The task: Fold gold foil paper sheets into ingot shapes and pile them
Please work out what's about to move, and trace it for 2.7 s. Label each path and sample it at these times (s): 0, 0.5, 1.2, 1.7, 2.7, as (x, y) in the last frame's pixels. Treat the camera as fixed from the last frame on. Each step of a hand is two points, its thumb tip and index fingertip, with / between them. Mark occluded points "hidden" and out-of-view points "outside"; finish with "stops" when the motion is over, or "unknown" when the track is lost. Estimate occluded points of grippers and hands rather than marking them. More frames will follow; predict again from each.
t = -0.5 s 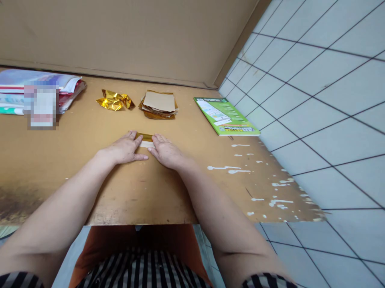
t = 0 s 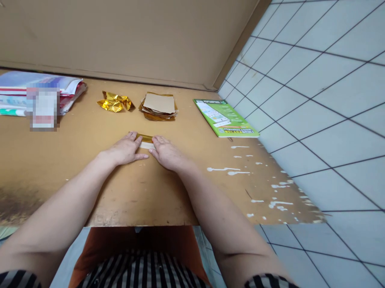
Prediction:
left hand: (147, 155)/(142, 138) (143, 145)/(141, 138) (137, 150)/(154, 150) (147, 148)/(152, 144) (144, 151)/(144, 138)
right hand: (148, 148)/(150, 138) (132, 164)/(138, 151) (149, 147)/(146, 143) (147, 150)/(154, 144) (137, 151)/(143, 138)

